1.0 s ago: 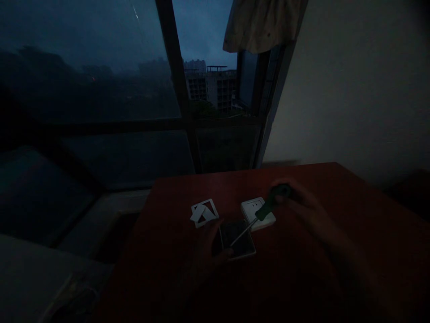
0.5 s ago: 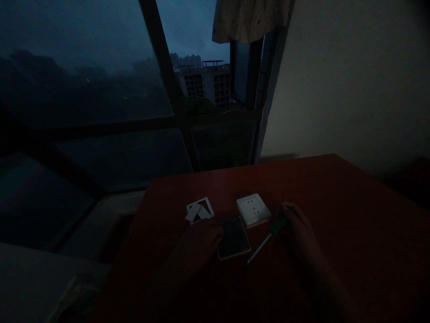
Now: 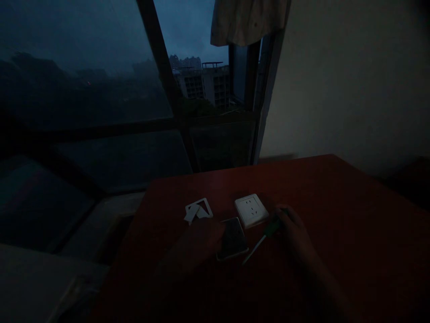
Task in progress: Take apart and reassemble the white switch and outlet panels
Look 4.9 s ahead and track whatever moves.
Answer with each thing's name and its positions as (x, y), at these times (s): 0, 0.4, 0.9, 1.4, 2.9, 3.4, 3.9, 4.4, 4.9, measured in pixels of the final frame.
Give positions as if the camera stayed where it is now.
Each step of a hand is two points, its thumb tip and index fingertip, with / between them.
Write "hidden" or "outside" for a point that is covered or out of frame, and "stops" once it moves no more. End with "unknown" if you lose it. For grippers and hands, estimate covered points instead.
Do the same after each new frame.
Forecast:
green-handled screwdriver: (270, 230) (270, 230) (271, 231) (271, 232) (260, 219) (259, 220) stops
dark switch body: (231, 239) (231, 239) (231, 239) (231, 239) (233, 238) (231, 240) (229, 243) (228, 245) (223, 246)
left hand: (218, 240)/(218, 242) (218, 238)/(219, 241) (217, 234)/(218, 240) (180, 243)/(183, 238) (235, 257)/(230, 224) (232, 265)/(230, 229) (227, 271)/(226, 231) (228, 275)/(227, 232) (220, 263)/(219, 225)
right hand: (278, 210)/(275, 210) (277, 210)/(274, 210) (277, 211)/(274, 210) (277, 211)/(275, 211) (273, 218)/(269, 214) (271, 219)/(267, 215) (269, 220)/(264, 215) stops

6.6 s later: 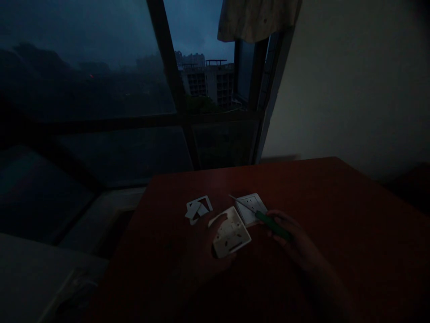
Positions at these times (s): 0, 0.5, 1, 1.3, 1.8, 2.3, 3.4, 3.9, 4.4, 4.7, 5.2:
green-handled screwdriver: (263, 217) (262, 217) (261, 217) (260, 217) (258, 225) (252, 233) (251, 233) (250, 230) (237, 231) stops
dark switch body: (204, 255) (204, 255) (204, 255) (204, 255) (216, 252) (220, 246) (222, 247) (222, 247) (222, 245) stops
cream switch back box: (229, 232) (185, 207) (159, 192) (156, 194) stops
white switch rocker: (193, 210) (193, 210) (193, 210) (193, 210) (193, 210) (193, 210) (196, 209) (209, 237) (214, 246) stops
right hand: (275, 218)/(270, 214) (275, 219)/(269, 214) (274, 219)/(268, 214) (273, 220)/(267, 215) (266, 229)/(258, 221) (259, 241)/(251, 229) (259, 240)/(251, 230) (246, 240)/(243, 232) (231, 236)/(229, 234) (230, 238)/(230, 234) (231, 239)/(228, 224)

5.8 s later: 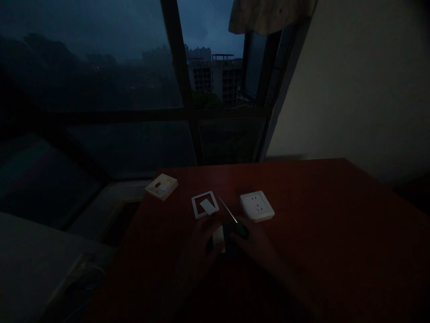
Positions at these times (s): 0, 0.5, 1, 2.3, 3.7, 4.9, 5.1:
white switch rocker: (208, 206) (208, 206) (208, 206) (209, 207) (230, 237) stops
left hand: (219, 241)/(223, 222) (217, 239)/(221, 222) (217, 238)/(220, 222) (212, 211)/(211, 199) (223, 241)/(223, 219) (225, 233)/(226, 222) (226, 230)/(226, 222)
right hand: (233, 235)/(229, 220) (233, 235)/(229, 220) (233, 237)/(228, 222) (234, 234)/(230, 220) (234, 238)/(231, 219) (238, 246)/(229, 220) (237, 246)/(229, 220)

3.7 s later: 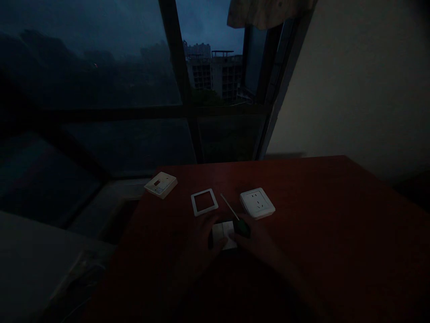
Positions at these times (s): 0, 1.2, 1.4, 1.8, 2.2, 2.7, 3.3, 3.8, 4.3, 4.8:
left hand: (222, 238)/(222, 217) (225, 231)/(225, 220) (225, 228)/(225, 220) (226, 228)/(225, 220) (225, 229)/(225, 221) (224, 229)/(224, 221) (225, 229)/(225, 221) (224, 228)/(223, 219) (206, 214)/(202, 193) (207, 207)/(200, 189)
right hand: (233, 235)/(230, 217) (237, 244)/(228, 218) (236, 243)/(228, 218) (234, 228)/(230, 222) (234, 237)/(227, 219) (234, 241)/(228, 219) (233, 231)/(228, 220) (233, 234)/(230, 217) (235, 228)/(233, 217) (235, 226)/(232, 219)

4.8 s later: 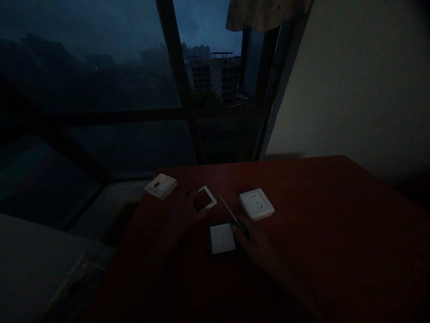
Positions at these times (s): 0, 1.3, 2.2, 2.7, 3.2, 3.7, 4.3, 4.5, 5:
green-handled screwdriver: (241, 226) (241, 224) (241, 223) (241, 225) (242, 225) (241, 224) (280, 205) (274, 206) (258, 215)
dark switch body: (223, 239) (225, 237) (225, 236) (189, 217) (155, 215) (152, 216) stops
white switch rocker: (217, 240) (219, 238) (219, 237) (185, 219) (150, 217) (148, 217) stops
white switch rocker: (228, 238) (230, 235) (230, 234) (193, 213) (158, 211) stops
white switch frame: (204, 201) (225, 237) (225, 236) (189, 217) (155, 215) (152, 216) stops
white power outlet: (257, 204) (257, 204) (257, 204) (257, 204) (257, 204) (257, 204) (255, 204) (255, 204) (237, 218)
white outlet frame: (257, 204) (257, 204) (257, 204) (257, 204) (257, 204) (257, 204) (255, 204) (255, 204) (237, 218)
left hand: (207, 209)/(200, 190) (221, 255)/(223, 221) (219, 253)/(222, 220) (189, 227)/(184, 202) (158, 221)/(151, 199) (157, 219)/(146, 200) (231, 226)/(232, 205) (243, 229)/(242, 203) (240, 231)/(236, 203)
right hand: (235, 227)/(232, 220) (235, 225)/(231, 219) (236, 225)/(232, 219) (236, 225)/(234, 217) (236, 226)/(234, 218) (236, 226)/(234, 218) (272, 204)/(272, 205) (267, 206)/(267, 204) (252, 218)/(251, 213)

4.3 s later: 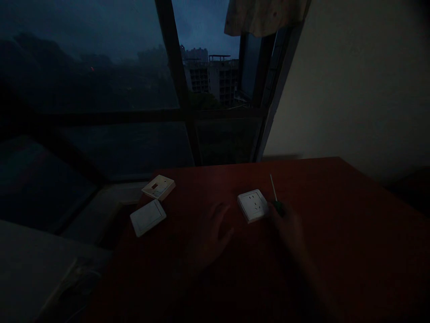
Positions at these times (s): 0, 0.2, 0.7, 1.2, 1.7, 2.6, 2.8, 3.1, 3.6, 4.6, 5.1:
green-handled screwdriver: (277, 205) (272, 207) (256, 216) (278, 269) (277, 266) (277, 269) (277, 269) (270, 262) (274, 262) (284, 237) (280, 216)
white power outlet: (253, 205) (253, 205) (235, 219) (233, 217) (232, 217) (235, 218) (235, 218) (247, 232) (245, 233) (245, 229) (237, 223)
white outlet frame: (253, 205) (253, 205) (235, 219) (233, 217) (232, 217) (234, 218) (234, 218) (248, 230) (212, 201) (197, 198) (197, 198)
left hand: (230, 228)/(230, 206) (242, 230)/(240, 204) (239, 232)/(235, 204) (238, 232)/(230, 201) (237, 232)/(230, 201) (239, 233)/(231, 202) (239, 233)/(231, 202) (252, 253)/(246, 212) (219, 210)/(210, 190) (249, 252)/(242, 213) (239, 245)/(235, 207)
right hand: (270, 205)/(270, 206) (265, 206)/(265, 205) (250, 219)/(250, 214) (286, 288)/(277, 264) (282, 282)/(274, 262) (283, 285)/(277, 267) (283, 284)/(277, 268) (274, 280)/(270, 261) (279, 273)/(273, 260) (298, 250)/(288, 237) (295, 213)/(296, 205)

